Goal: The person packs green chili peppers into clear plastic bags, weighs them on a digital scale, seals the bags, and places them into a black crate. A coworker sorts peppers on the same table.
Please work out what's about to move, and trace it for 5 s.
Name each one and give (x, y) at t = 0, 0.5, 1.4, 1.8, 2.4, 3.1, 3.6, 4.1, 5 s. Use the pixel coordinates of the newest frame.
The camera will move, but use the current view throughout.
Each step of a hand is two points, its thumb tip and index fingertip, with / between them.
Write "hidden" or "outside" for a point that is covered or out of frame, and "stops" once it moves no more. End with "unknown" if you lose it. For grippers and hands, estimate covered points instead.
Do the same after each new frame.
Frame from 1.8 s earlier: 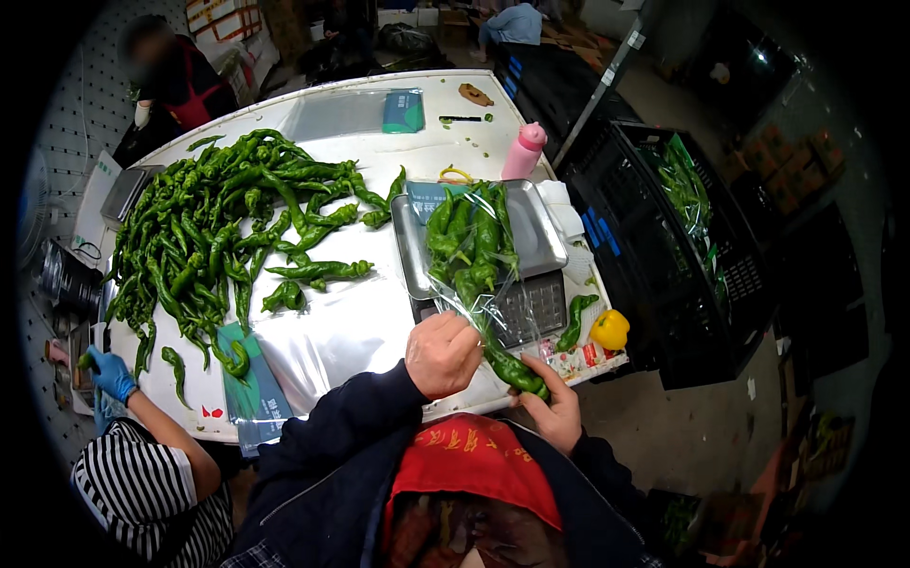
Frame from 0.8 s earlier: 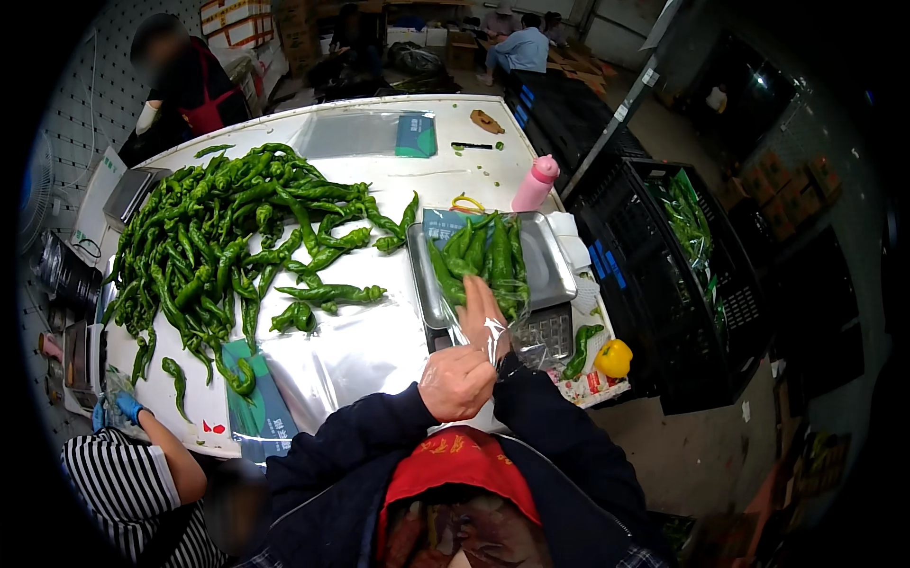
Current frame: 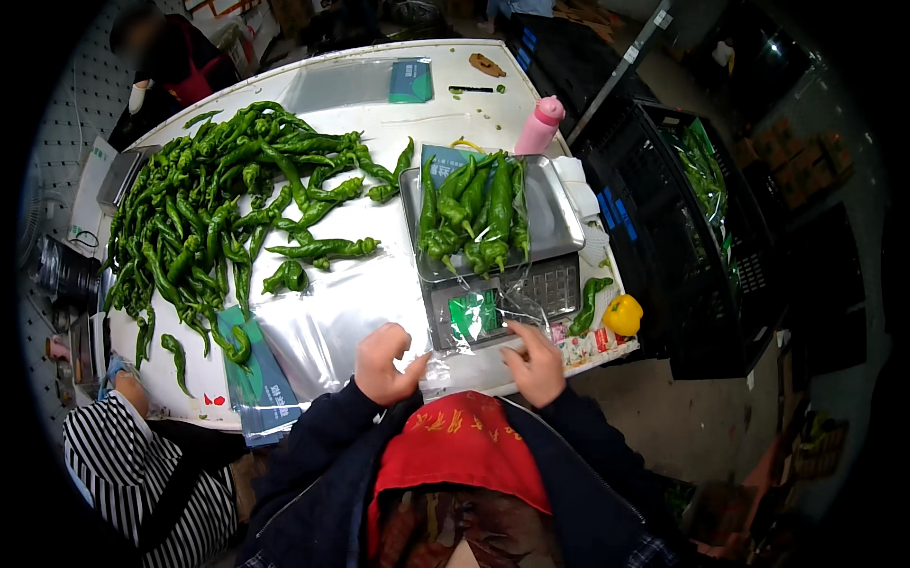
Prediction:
clear plastic bag of green peppers: (476, 234) (477, 243) (493, 252) (490, 262) (486, 261) (483, 248) (493, 232) (488, 218) (503, 217)
left hand: (420, 355)/(404, 354) (430, 295)/(426, 319) (447, 370)/(443, 379) (443, 401)/(447, 408) (422, 361)/(429, 372) (413, 357)/(411, 354) (426, 316)/(436, 301) (428, 231)/(422, 251) (458, 236)/(449, 219)
right hand: (507, 350)/(511, 326) (522, 268)/(515, 290) (562, 349)/(558, 349) (587, 364)/(583, 361) (442, 388)/(449, 383) (591, 447)/(597, 443) (553, 328)/(546, 306) (548, 246)/(551, 256) (551, 235)/(542, 229)

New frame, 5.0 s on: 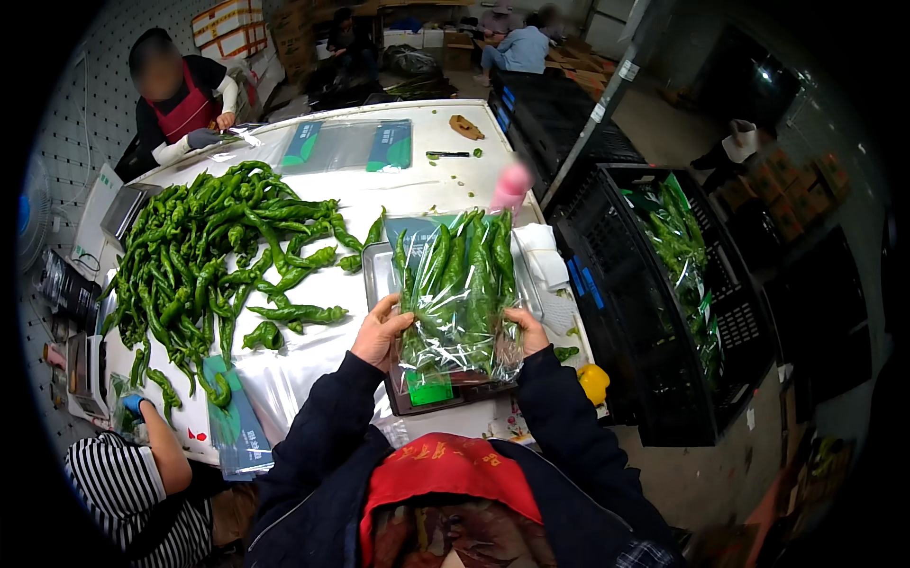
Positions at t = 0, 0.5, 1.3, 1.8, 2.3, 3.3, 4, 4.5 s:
clear plastic bag of green peppers: (455, 295) (526, 303) (721, 333) (706, 332) hidden hidden hidden hidden
left hand: (410, 314)/(406, 295) (500, 394)/(516, 339) (488, 363)/(495, 362) (485, 385)/(488, 387) (402, 397)/(410, 400) (340, 400)/(338, 401) (323, 407)/(320, 404) (310, 409)/(314, 409)
right hand: (507, 310)/(499, 303) (550, 345)/(537, 329) (727, 375)/(744, 356) (694, 362)/(711, 342) (432, 339)/(428, 324) (325, 255)/(326, 242) (329, 351)/(335, 356) (359, 384)/(354, 390)

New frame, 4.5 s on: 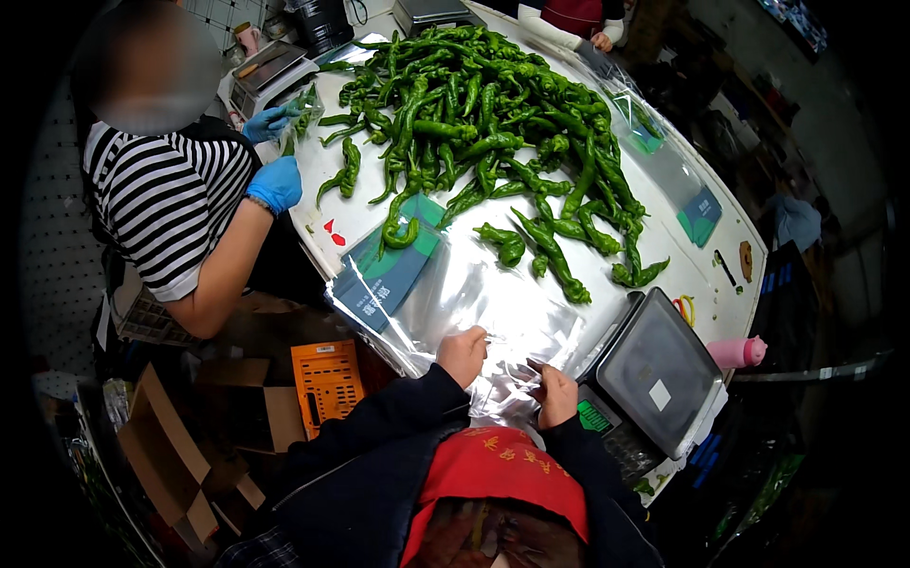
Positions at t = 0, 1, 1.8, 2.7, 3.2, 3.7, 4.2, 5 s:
clear plastic bag with teal label: (455, 319) (490, 302) (452, 307) (435, 290) (420, 290) (423, 305) (392, 318) (388, 304)
long green chili pepper: (553, 258) (553, 258) (553, 258) (547, 211) (572, 273) (501, 357) (427, 324) (402, 303)
left hand: (484, 339)/(484, 341) (552, 431)/(551, 423) (481, 389)/(481, 375) (474, 330)/(469, 335) (472, 314)/(471, 307) (489, 343)/(494, 331) (490, 380)/(499, 364) (459, 319)/(469, 310)
right hand: (544, 368)/(529, 364) (489, 378)/(465, 357) (562, 350)/(537, 311) (555, 262)/(565, 243) (581, 309)/(582, 283) (526, 400)/(518, 366) (450, 359)/(445, 319) (532, 257)/(550, 239)

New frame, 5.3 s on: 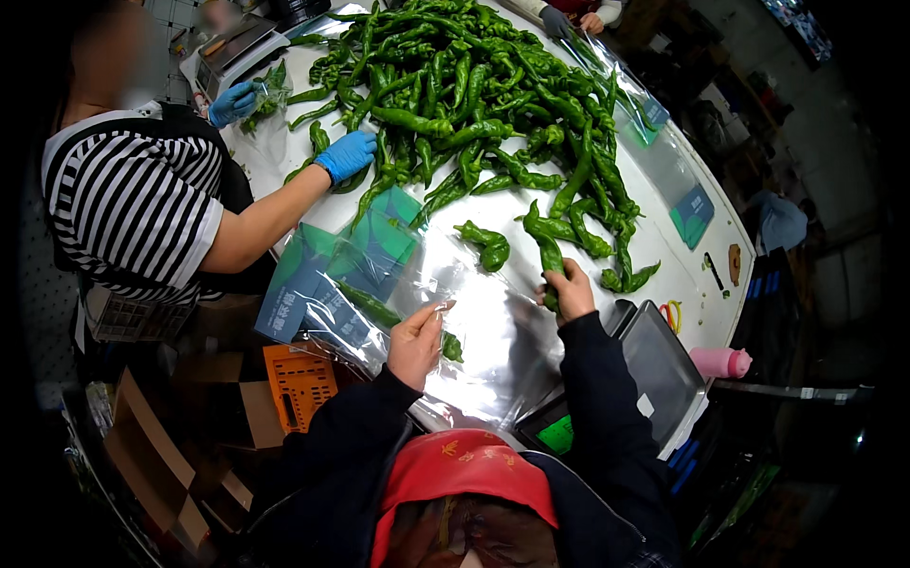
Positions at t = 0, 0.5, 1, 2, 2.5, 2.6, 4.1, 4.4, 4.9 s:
clear plastic bag with teal label: (367, 315) (364, 312) (369, 314) (385, 305) (391, 295) stops
twisted green chili pepper: (547, 253) (467, 369) (400, 318) (398, 290) stops
long pointed green chili pepper: hidden hidden hidden hidden hidden hidden (576, 207) (521, 261) (521, 261)
slender green chili pepper: hidden hidden hidden hidden hidden hidden (592, 246) (575, 290) hidden
green chili pepper: hidden hidden hidden hidden hidden hidden (613, 171) (613, 171) (574, 184)
left hand: (439, 317)/(453, 307) (459, 349)/(467, 330) (451, 352)/(459, 333) (465, 348)/(474, 333) (457, 338)/(464, 328) stops
right hand: (545, 276)/(544, 265) (482, 383)/(468, 364) (435, 347)/(434, 305) (426, 324)/(430, 296) (603, 216)/(611, 205) (606, 210)/(616, 197) (574, 253)/(572, 250) (562, 304)/(557, 287) (577, 218)/(586, 198)

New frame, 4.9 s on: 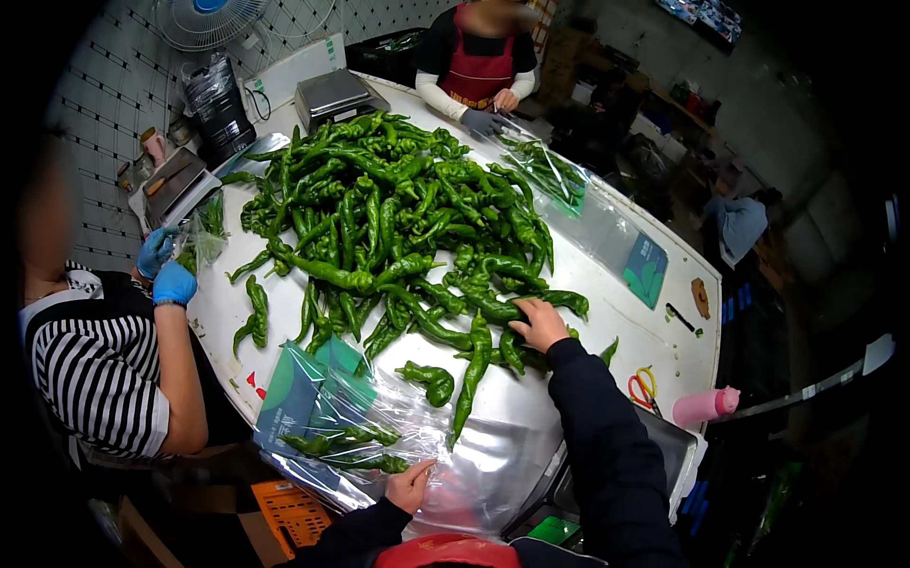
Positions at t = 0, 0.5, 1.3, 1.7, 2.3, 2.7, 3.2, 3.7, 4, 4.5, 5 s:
clear plastic bag with teal label: (353, 443) (349, 447) (338, 455) (333, 466) (340, 475) (361, 490) (335, 482) (344, 447) (345, 455) (378, 513) (427, 505)
long green chili pepper: (346, 459) (346, 461) (341, 465) (332, 479) (347, 486) (344, 496) (340, 483) (337, 472) (340, 477) hidden hidden
twisted green chili pepper: (361, 435) (359, 439) (341, 439) (340, 457) (345, 460) (345, 475) hidden hidden hidden hidden hidden
long pointed green chili pepper: (473, 375) (473, 375) (473, 375) (473, 375) (473, 375) (473, 375) (473, 375) (473, 375) (463, 396) (542, 417) (616, 426)
slender green chili pepper: hidden hidden (479, 528) (468, 535) (473, 537) (401, 490) (323, 473) hidden hidden hidden hidden
green chili pepper: (495, 304) (500, 318) (451, 545) (418, 558) (421, 567) (389, 522) (321, 495) (348, 471) (343, 479) hidden hidden
left hand: (425, 473)/(432, 462) (423, 476)/(430, 465) (424, 486)/(426, 472) (435, 517)/(437, 499) (442, 523)/(441, 507) (457, 536)/(459, 521) (450, 535)/(455, 522) (422, 479)/(425, 470) (428, 487)/(438, 479) (424, 524)/(458, 517) (522, 509)/(541, 492)
right hand: (514, 325)/(519, 301) (521, 342)/(525, 322) (523, 542)/(508, 530) (493, 540)/(481, 529) (494, 541)/(480, 534) (436, 508)/(425, 504) (352, 492)/(346, 462) (470, 436)/(469, 435) (475, 374)/(468, 368) (566, 405)/(559, 392) (624, 498)/(628, 447)

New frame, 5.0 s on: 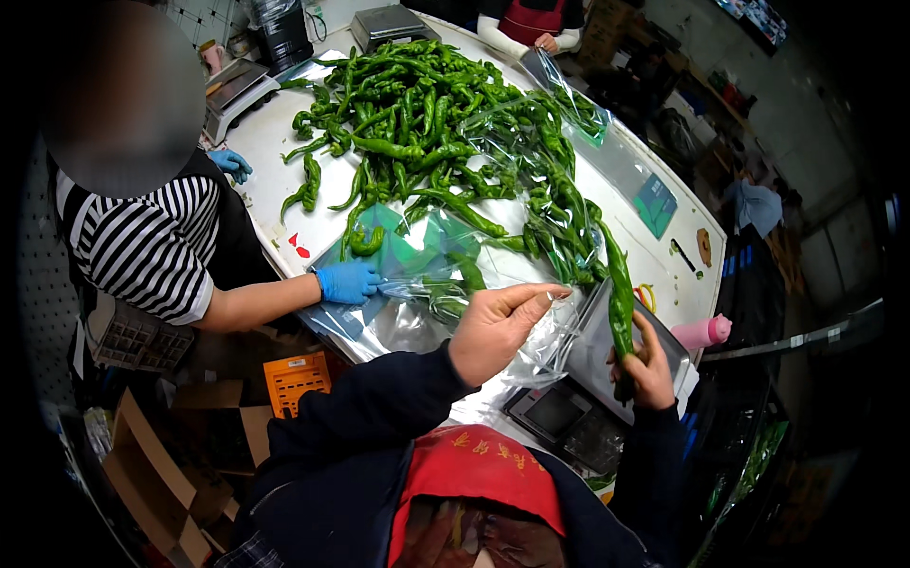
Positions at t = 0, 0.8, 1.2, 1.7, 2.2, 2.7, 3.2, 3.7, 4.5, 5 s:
clear plastic bag with teal label: (462, 291) (467, 332) (450, 333) (447, 326) (443, 319) (414, 289) (428, 295) (425, 304) (424, 307) (423, 298)
long pointed green chili pepper: (620, 301) (497, 349) (472, 338) (475, 351) (457, 313) (417, 273) (447, 287) (451, 296) (453, 296) (447, 289)
pair of long green chili peppers: hidden hidden hidden hidden hidden hidden hidden (457, 214) (431, 186) (498, 261)
left hand: (544, 298)/(559, 294) (548, 404)/(553, 395) (540, 397)/(547, 389) (537, 390)/(543, 383) (532, 376)/(538, 367) (535, 370)/(545, 355) (479, 331)/(480, 328) (484, 346)/(488, 341) (487, 355)/(492, 347) (481, 341)/(486, 338)
right hand: (626, 359)/(630, 316) (536, 425)/(529, 397) (489, 376)/(494, 342) (493, 373)/(493, 343) (481, 344)/(482, 315) (462, 323)/(456, 278) (501, 312)/(498, 319) (486, 242)/(485, 229) (468, 193)/(461, 161) (527, 312)/(528, 280)

